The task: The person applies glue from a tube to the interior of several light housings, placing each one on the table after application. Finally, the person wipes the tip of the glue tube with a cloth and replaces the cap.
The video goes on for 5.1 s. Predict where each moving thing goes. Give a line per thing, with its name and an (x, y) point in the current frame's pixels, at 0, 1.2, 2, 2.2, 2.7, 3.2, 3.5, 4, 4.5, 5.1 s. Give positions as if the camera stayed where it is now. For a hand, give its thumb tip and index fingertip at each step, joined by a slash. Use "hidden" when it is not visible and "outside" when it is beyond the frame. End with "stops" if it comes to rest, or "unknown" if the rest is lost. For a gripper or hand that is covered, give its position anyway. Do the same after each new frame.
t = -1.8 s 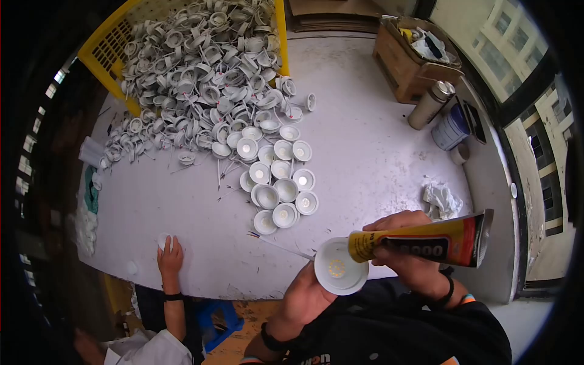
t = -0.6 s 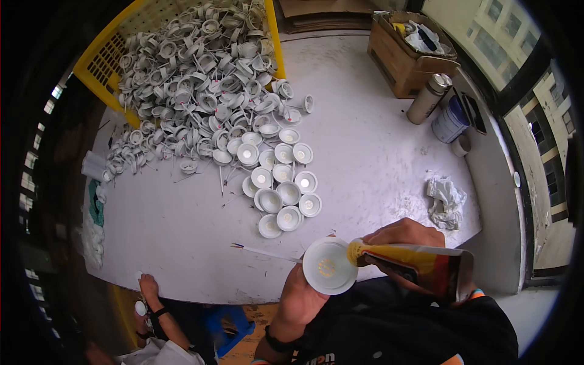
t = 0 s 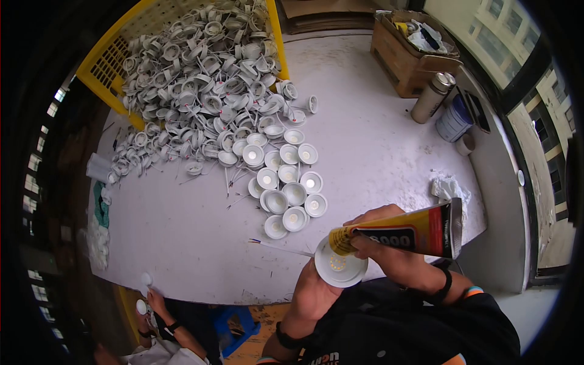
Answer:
yellow E-8000 glue tube: (400, 234) (377, 165) (387, 168) (399, 183) (433, 239) (433, 249) (429, 248) (431, 262) (421, 255) (407, 214)
white round light housing: (340, 260) (199, 237) (199, 237) (199, 237) hidden hidden hidden hidden hidden hidden
white round light housing: (227, 158) (222, 152) (218, 186) (240, 206) (349, 264) (358, 276) (356, 273) (357, 270) (353, 268) (266, 254)
left hand: (312, 260)/(333, 237) (225, 173)/(230, 176) (219, 191)/(221, 190) (248, 218)/(254, 207) (320, 257)/(351, 240) (330, 269)/(359, 249) (333, 267)/(363, 248) (327, 271)/(352, 247) (319, 268)/(342, 244) (251, 255)/(270, 244)
right hand: (356, 242)/(363, 226) (356, 175)/(361, 171) (369, 175)/(375, 170) (377, 193)/(381, 185) (394, 250)/(404, 224) (390, 255)/(400, 238) (387, 256)/(398, 237) (391, 258)/(396, 240) (373, 277)/(372, 266) (379, 230)/(383, 214)

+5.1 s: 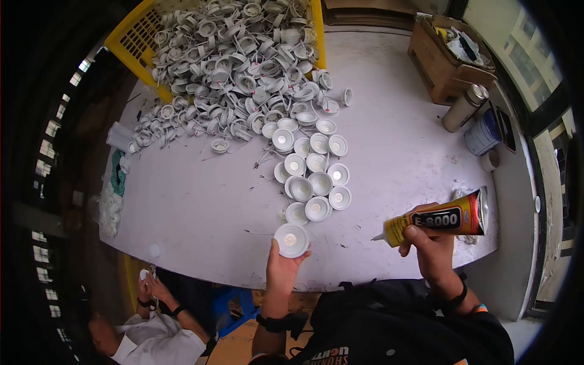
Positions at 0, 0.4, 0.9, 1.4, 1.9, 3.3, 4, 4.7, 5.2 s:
yellow E-8000 glue tube: (436, 219) (427, 206) (424, 201) (445, 220) (466, 253) (448, 280) (424, 235) (431, 199) (425, 176)
white round light housing: (291, 241) (237, 225) (228, 222) (228, 222) hidden hidden hidden hidden hidden
white round light housing: (297, 214) (297, 214) (297, 215) (297, 258) (366, 267) (372, 270) (362, 264) (226, 223) (215, 209)
left hand: (272, 240)/(292, 231) (226, 227)/(232, 230) (297, 213)/(287, 215) (298, 259)/(308, 249) (332, 258)/(364, 242) (345, 273)/(365, 245) (331, 255)/(360, 239) (213, 226)/(222, 227) (275, 147)/(267, 147)
right hand: (408, 230)/(413, 215) (403, 216)/(405, 206) (403, 209)/(404, 201) (422, 231)/(422, 216) (433, 259)/(440, 234) (417, 272)/(421, 254) (388, 245)/(390, 228) (407, 207)/(408, 199) (405, 181)/(406, 178)

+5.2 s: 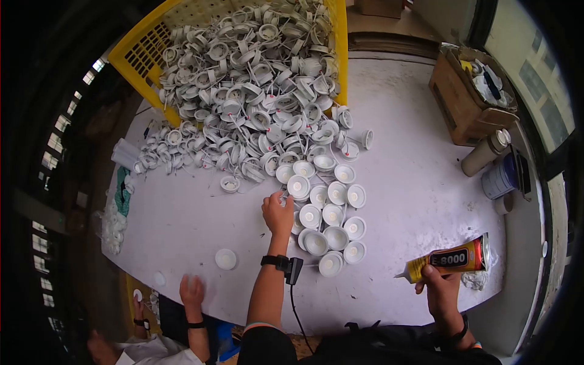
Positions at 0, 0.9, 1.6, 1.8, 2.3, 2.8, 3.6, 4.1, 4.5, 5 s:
yellow E-8000 glue tube: (447, 260) (461, 270) (473, 316) (468, 325) (464, 336) (458, 337) (451, 353) (451, 341) (441, 319) (446, 285)
white round light housing: (298, 186) (268, 220) (335, 321) (362, 331) (386, 335) (391, 340) (382, 340) (379, 334) (377, 332) (248, 278)
left hand: (290, 197)/(282, 195) (268, 220)/(263, 212) (335, 319)/(338, 300) (358, 328)/(368, 305) (368, 331)/(390, 307) (367, 341)/(397, 317) (357, 343)/(382, 314) (356, 340)/(382, 313) (351, 334)/(379, 309) (231, 271)/(243, 268)
right hand: (427, 266)/(428, 258) (441, 276)/(442, 265) (448, 326)/(453, 311) (440, 336)/(446, 319) (427, 339)/(444, 322) (424, 337)/(437, 323) (422, 347)/(434, 334) (407, 356)/(409, 342) (407, 329)/(414, 311) (421, 295)/(424, 283)

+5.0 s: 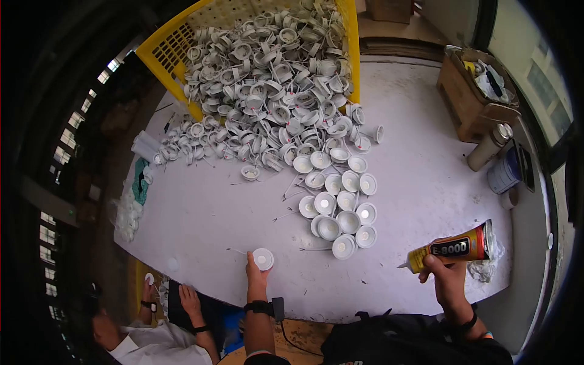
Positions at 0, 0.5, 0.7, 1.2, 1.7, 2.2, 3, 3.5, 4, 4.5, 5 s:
yellow E-8000 glue tube: (451, 248) (444, 217) (444, 213) (446, 210) (462, 226) (477, 280) (464, 302) (459, 316) (459, 303) (461, 274) (455, 252)
white round light housing: (263, 259) (254, 244) (254, 244) hidden hidden hidden hidden hidden hidden hidden hidden
white round light housing: (303, 164) (303, 164) (303, 163) (302, 166) (282, 205) (385, 290) (403, 311) (398, 306) (397, 299) (369, 288) (261, 246)
left hand: (247, 252)/(259, 251) (287, 187)/(289, 191) (303, 170)/(297, 180) (300, 170)/(296, 179) (281, 205)/(286, 200) (359, 284)/(384, 267) (377, 301)/(406, 290) (373, 303)/(395, 285) (374, 299)/(395, 279) (343, 279)/(370, 269) (247, 242)/(259, 245)
right hand: (428, 257)/(430, 247) (425, 224)/(428, 219) (426, 217)/(430, 214) (430, 214)/(432, 212) (444, 231)/(446, 225) (450, 290)/(458, 270) (431, 305)/(440, 288) (427, 306)/(439, 290) (419, 317)/(423, 300) (431, 279)/(440, 264) (434, 259)/(437, 247)

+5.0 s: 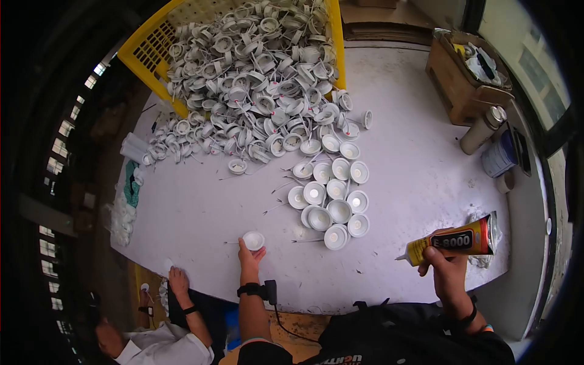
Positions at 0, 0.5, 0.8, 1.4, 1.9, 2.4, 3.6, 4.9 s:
yellow E-8000 glue tube: (451, 242) (446, 214) (449, 217) (475, 267) (469, 297) (461, 305) (447, 284) (442, 231)
white round light housing: (298, 197) (298, 196) (291, 198) (362, 277) (399, 305) (401, 308) (391, 297) (235, 246)
left hand: (238, 238)/(251, 240) (295, 198)/(292, 206) (288, 200)/(284, 206) (343, 277)/(362, 254) (371, 297)/(397, 280) (372, 302)/(400, 283) (365, 293)/(389, 271) (317, 218)/(308, 216)
right hand: (428, 250)/(432, 237) (425, 217)/(429, 212) (430, 221)/(432, 216) (449, 274)/(455, 256) (431, 301)/(445, 283) (426, 306)/(432, 288) (410, 286)/(417, 274) (422, 239)/(424, 231)

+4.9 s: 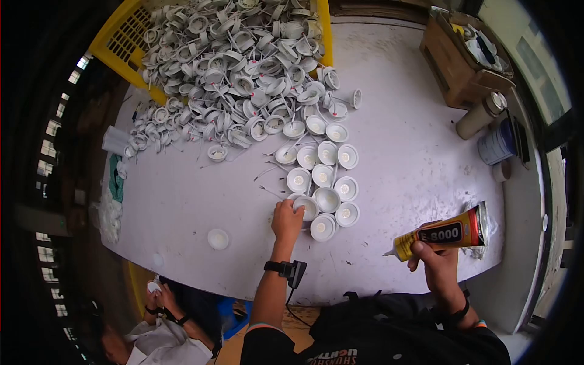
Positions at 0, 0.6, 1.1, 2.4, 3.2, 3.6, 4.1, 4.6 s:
yellow E-8000 glue tube: (440, 235) (458, 252) (475, 284) (445, 325) (443, 333) (433, 308) (448, 274) (439, 248)
white round light housing: (305, 209) (292, 210) (362, 300) (379, 317) (363, 313) (371, 308) (261, 254) (224, 239)
left hand: (302, 208)/(293, 205) (291, 215)/(289, 208) (341, 297)/(368, 267) (347, 312)/(388, 290) (326, 313)/(367, 283) (336, 303)/(374, 277) (244, 250)/(258, 243) (272, 216)/(267, 214)
right hand: (417, 244)/(419, 233) (432, 262)/(434, 248) (445, 296)/(451, 277) (408, 319)/(414, 306) (398, 345)/(402, 327) (390, 311)/(403, 293) (420, 281)/(429, 266) (411, 255)/(416, 240)

